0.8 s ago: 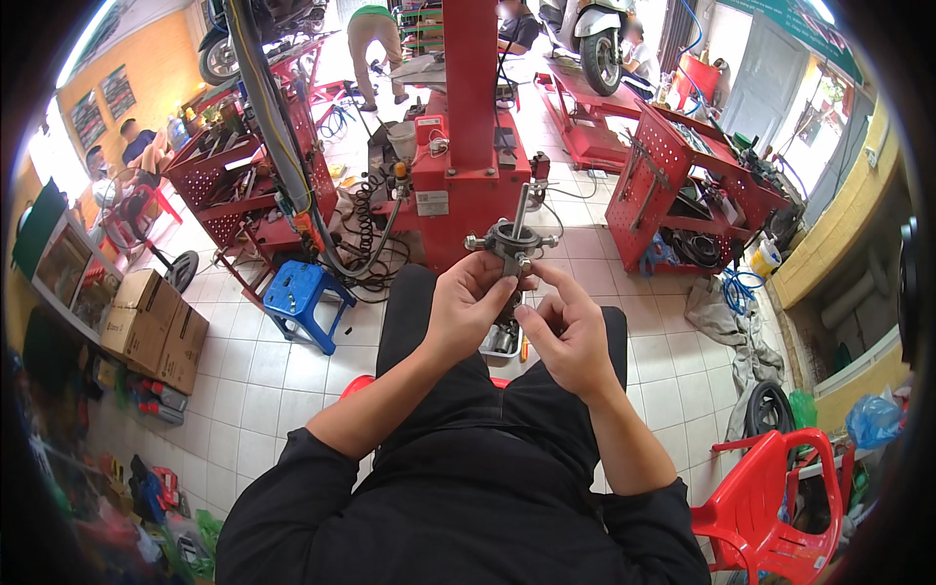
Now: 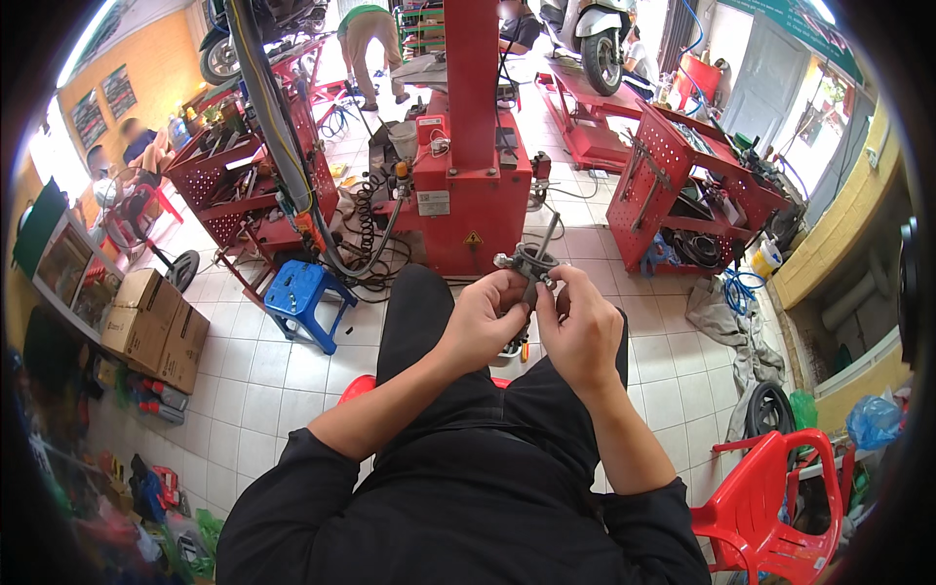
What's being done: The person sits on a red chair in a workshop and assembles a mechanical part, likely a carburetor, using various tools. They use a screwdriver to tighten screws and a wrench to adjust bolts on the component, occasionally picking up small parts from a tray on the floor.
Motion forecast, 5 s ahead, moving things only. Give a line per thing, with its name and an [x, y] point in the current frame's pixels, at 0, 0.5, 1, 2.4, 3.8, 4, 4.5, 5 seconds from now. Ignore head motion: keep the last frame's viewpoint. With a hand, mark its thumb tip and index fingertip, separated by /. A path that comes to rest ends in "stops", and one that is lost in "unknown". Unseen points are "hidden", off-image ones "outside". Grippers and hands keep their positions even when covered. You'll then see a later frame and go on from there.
left hand: [526, 304]/[539, 285] [533, 315]/[546, 294] [537, 324]/[546, 305] [544, 325]/[547, 310] [544, 325]/[548, 309] [541, 323]/[545, 307] [542, 322]/[546, 308] [537, 312]/[545, 297]
right hand: [544, 291]/[558, 277] [553, 290]/[565, 286] [556, 285]/[564, 292] stops

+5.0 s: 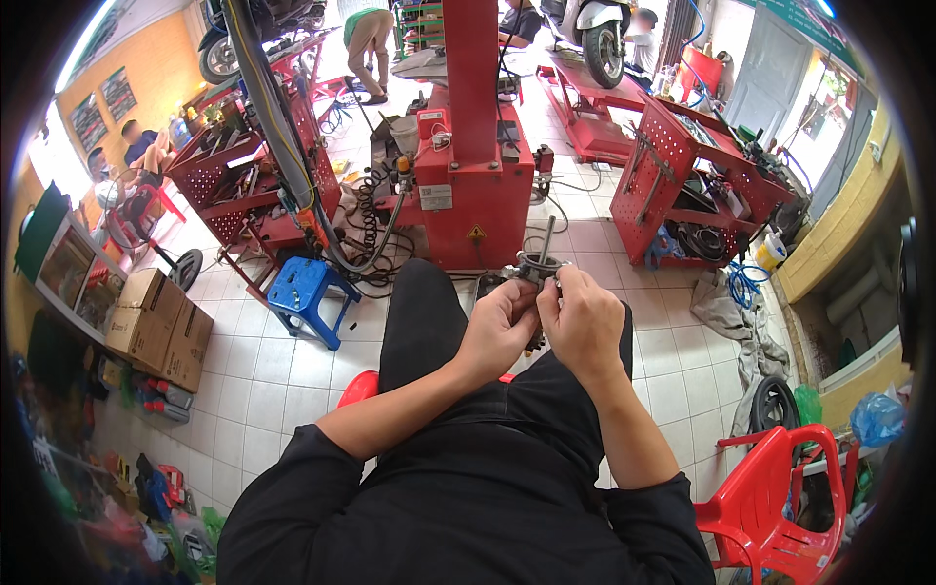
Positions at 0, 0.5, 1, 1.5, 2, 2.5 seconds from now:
metal mechanical assembly with shaft and bolts: [535, 281] [537, 282] [532, 277] [544, 237] [544, 240] [549, 262]
left hand: [540, 306]/[548, 291] [544, 311]/[548, 300] [532, 286]/[541, 276] [541, 225]/[546, 229] [518, 232]/[517, 241] [490, 299]/[486, 300]
right hand: [552, 283]/[563, 290] [553, 282]/[564, 293] [571, 249]/[582, 252] [542, 224]/[530, 232] [535, 223]/[534, 237] [540, 248]/[538, 260]

